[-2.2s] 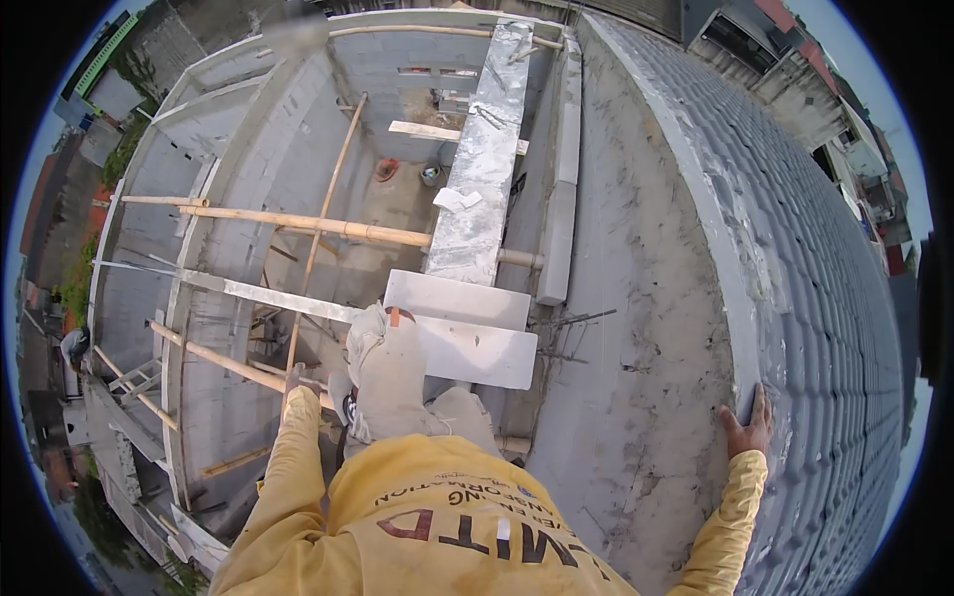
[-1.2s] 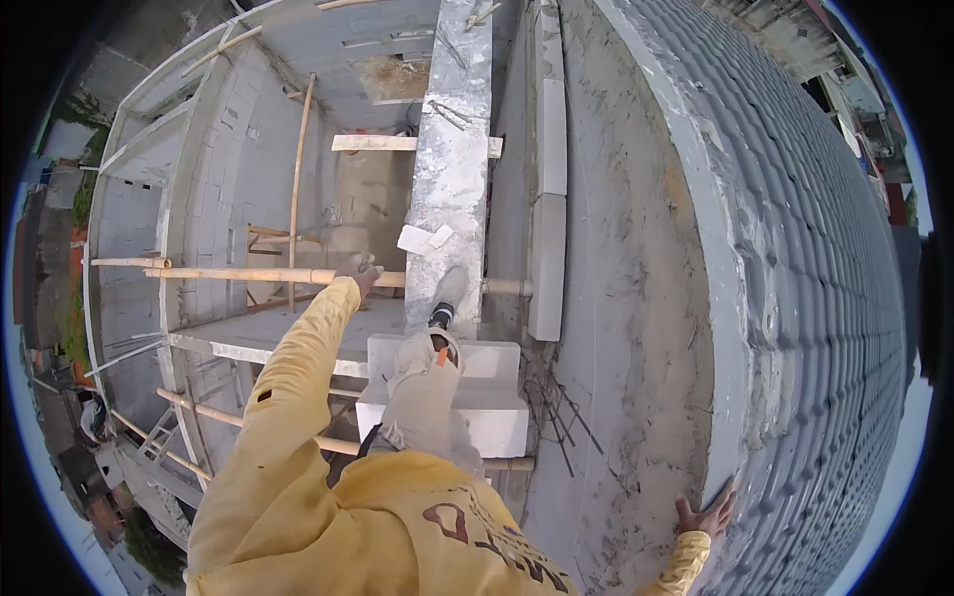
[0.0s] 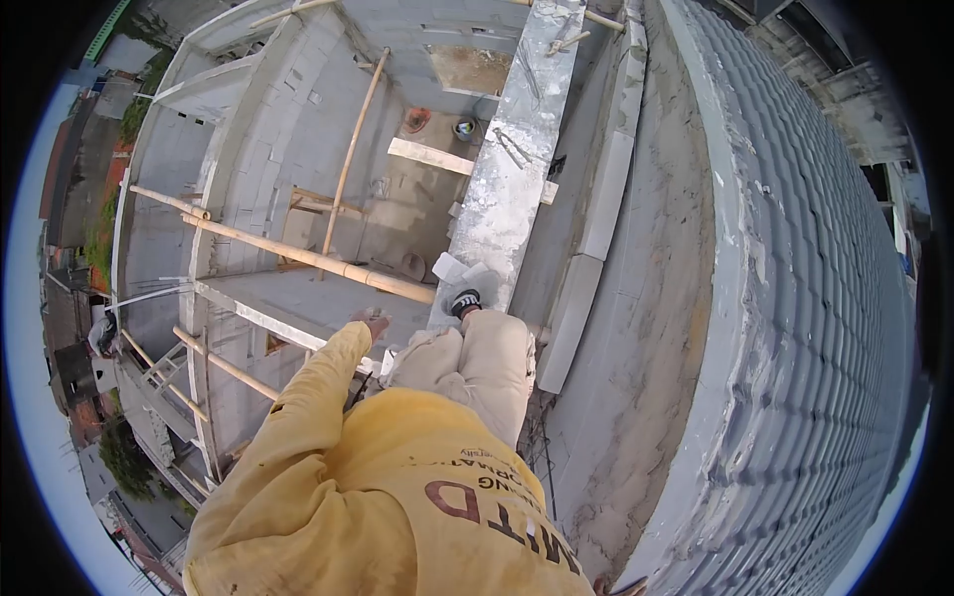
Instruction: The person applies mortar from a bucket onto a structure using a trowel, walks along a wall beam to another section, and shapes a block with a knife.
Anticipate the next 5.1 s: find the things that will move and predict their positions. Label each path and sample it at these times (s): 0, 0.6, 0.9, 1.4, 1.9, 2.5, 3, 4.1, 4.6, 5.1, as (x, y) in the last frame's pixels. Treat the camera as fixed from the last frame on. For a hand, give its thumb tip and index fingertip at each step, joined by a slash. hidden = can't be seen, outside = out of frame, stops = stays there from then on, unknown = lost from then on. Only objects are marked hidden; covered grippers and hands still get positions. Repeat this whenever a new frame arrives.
hand saw: hidden hidden (530, 73) (530, 73) (530, 73) (530, 73) (530, 73) (530, 73) (530, 73) (567, 39)
left hand: (392, 320)/(380, 311) (406, 294)/(398, 292) (392, 270)/(386, 272) (419, 141)/(412, 149) (390, 173)/(379, 175) (444, 37)/(440, 47) (396, 115)/(396, 128) (497, 51)/(489, 64) unknown
right hand: (618, 557)/(656, 557) (641, 534)/(675, 533) (660, 518)/(688, 520) (712, 481)/(726, 490) (738, 236)/(749, 239) (655, 163)/(663, 176) (640, 80)/(646, 90) (566, 43)/(576, 47) unknown

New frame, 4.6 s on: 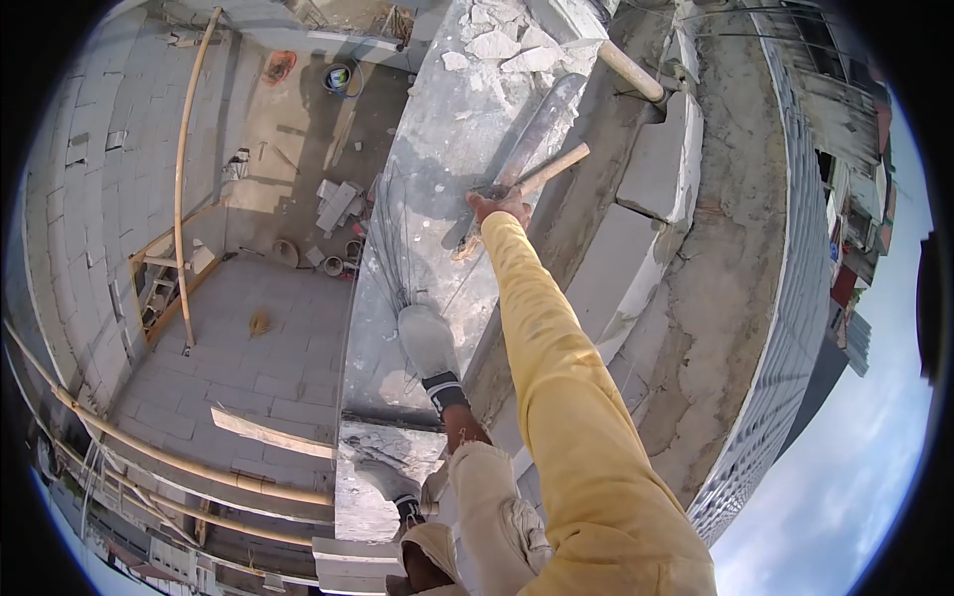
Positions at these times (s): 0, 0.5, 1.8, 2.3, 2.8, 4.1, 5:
hand saw: (529, 146) (517, 160) outside outside outside hidden outside
wooden-handled claw hammer: (534, 182) (528, 229) outside outside hidden hidden hidden

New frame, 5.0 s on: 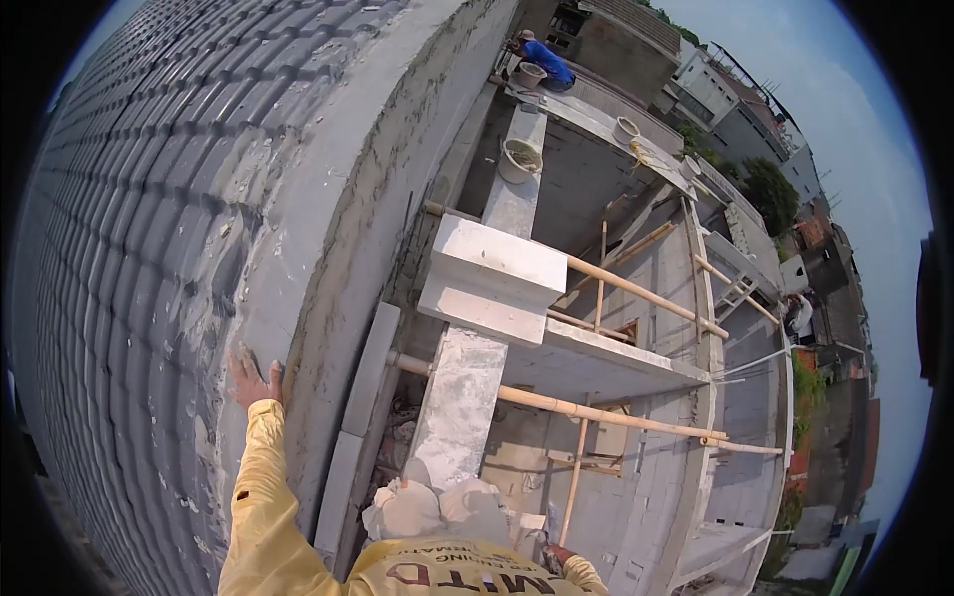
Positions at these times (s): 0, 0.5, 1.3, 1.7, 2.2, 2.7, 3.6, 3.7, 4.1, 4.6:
hand saw: (549, 554) (545, 486) (572, 391) (581, 340) (589, 277) (600, 277) (590, 235) (587, 223) (562, 188) (525, 177)
left hand: (275, 365)/(241, 346) (287, 356)/(249, 348) (316, 209)/(284, 209) (308, 217)/(280, 217) (302, 217)/(282, 218) (303, 211)/(284, 213) (296, 218)/(281, 219) (292, 227)/(275, 226) (267, 270)/(250, 288) (390, 154)/(371, 158)
right hand: (542, 546)/(538, 553) (538, 508)/(535, 515) (565, 417)/(566, 428) (581, 384)/(584, 396) (591, 311)/(597, 319) (596, 309)/(601, 322) (610, 271)/(618, 280) (606, 256)/(614, 265) (574, 207)/(581, 212) (526, 190)/(532, 196)

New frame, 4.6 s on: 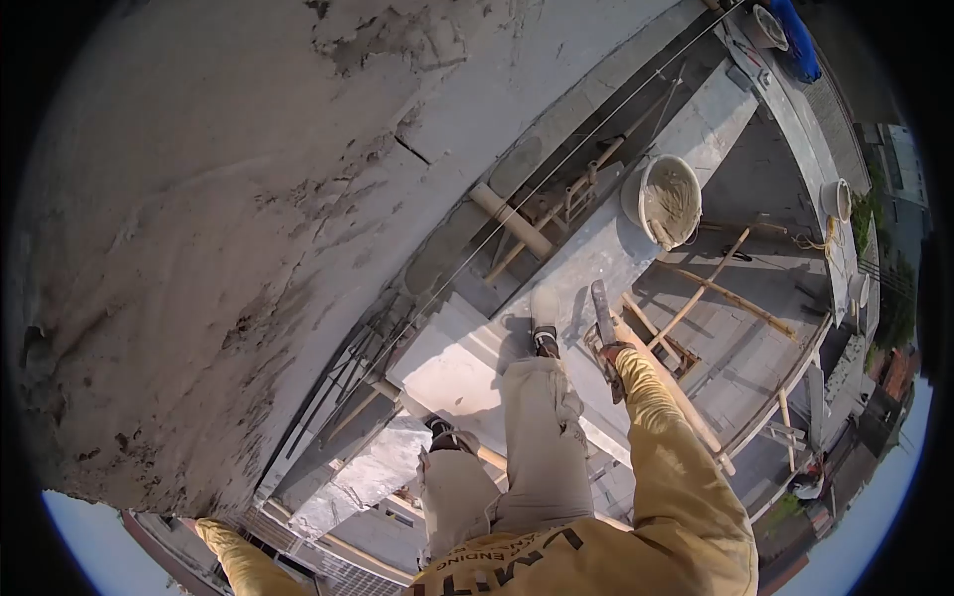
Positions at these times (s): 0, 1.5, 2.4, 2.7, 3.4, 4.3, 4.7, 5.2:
hand saw: (604, 325) (573, 271) stops
white concrete block: (459, 367) (467, 372) (481, 360) (481, 368) (474, 351) (505, 263) (486, 252) (490, 246)
left hand: (227, 471)/(209, 471) (436, 341)/(426, 328) (474, 318)/(449, 296) (459, 318)/(429, 297) (448, 369)/(460, 376) (549, 217)/(516, 201) (520, 208)/(495, 209) (495, 213)/(471, 213)
right hand: (593, 340)/(600, 345) (513, 341)/(520, 342) (512, 339)/(516, 353) (515, 339)/(520, 352) (521, 329)/(520, 339) (556, 252)/(553, 250) (546, 243)/(526, 258) (518, 233)/(510, 245)

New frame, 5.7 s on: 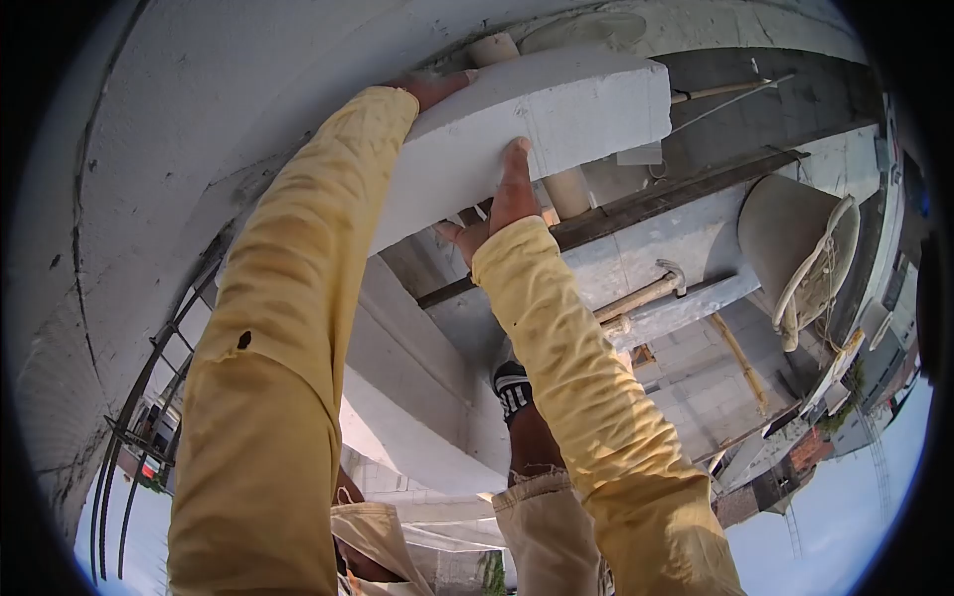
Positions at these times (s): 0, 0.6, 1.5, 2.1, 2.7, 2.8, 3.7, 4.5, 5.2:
hand saw: (683, 311) (683, 311) (683, 311) (658, 324) (673, 316) (679, 315) (669, 362) (542, 228) (589, 226)
white concrete block: (470, 156) (390, 156) (425, 117) (382, 142) (437, 119) (445, 115) (455, 111) (438, 117) (457, 103)
left hand: (471, 79)/(448, 91) (432, 124)/(401, 101) (379, 185)/(369, 75) (401, 161)/(378, 56) (396, 180)/(367, 82) stops
right hand: (528, 138)/(497, 162) (505, 114)/(480, 141) (492, 140)/(488, 155) (581, 357)/(579, 355) (601, 332)/(613, 338) (600, 327)/(623, 336) (610, 380)/(625, 380) (523, 299)/(540, 257) (567, 323)/(583, 277)

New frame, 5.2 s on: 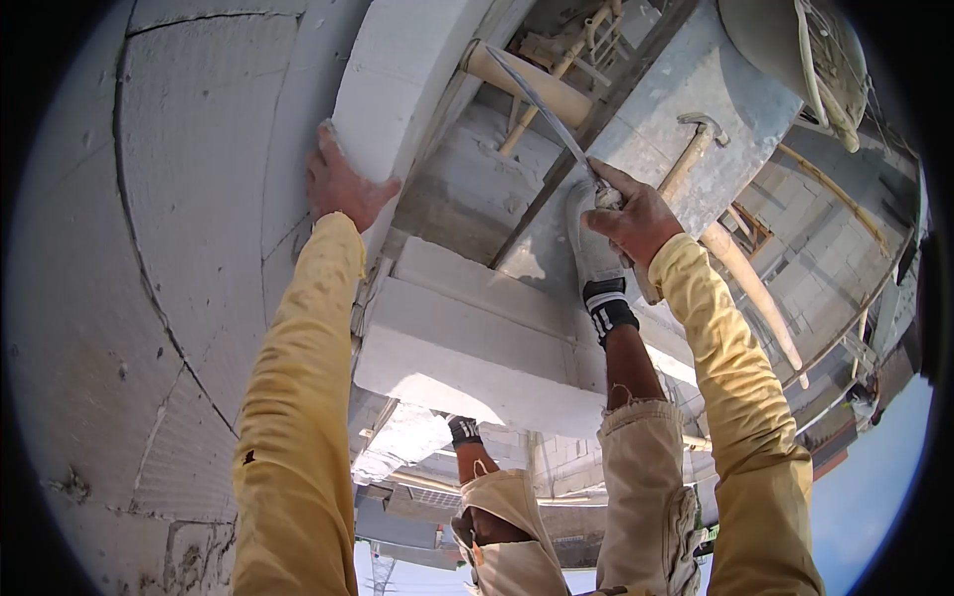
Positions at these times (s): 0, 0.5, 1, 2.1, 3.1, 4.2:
hand saw: (552, 119) (548, 103) (666, 193) (689, 399) (601, 556) (529, 556)
white concrete block: (391, 97) (394, 93) (391, 121) (479, 359) (538, 438) (521, 431)
left hand: (390, 184)/(317, 133) (391, 182)/(320, 128) (388, 123)/(312, 62) (397, 460)/(389, 410) (474, 400)/(477, 380) (473, 434)/(459, 402)
right hand: (589, 218)/(588, 167) (587, 197)/(583, 145) (632, 298)/(637, 275) (611, 399)/(605, 379) (553, 551)/(561, 533) (515, 528)/(531, 513)

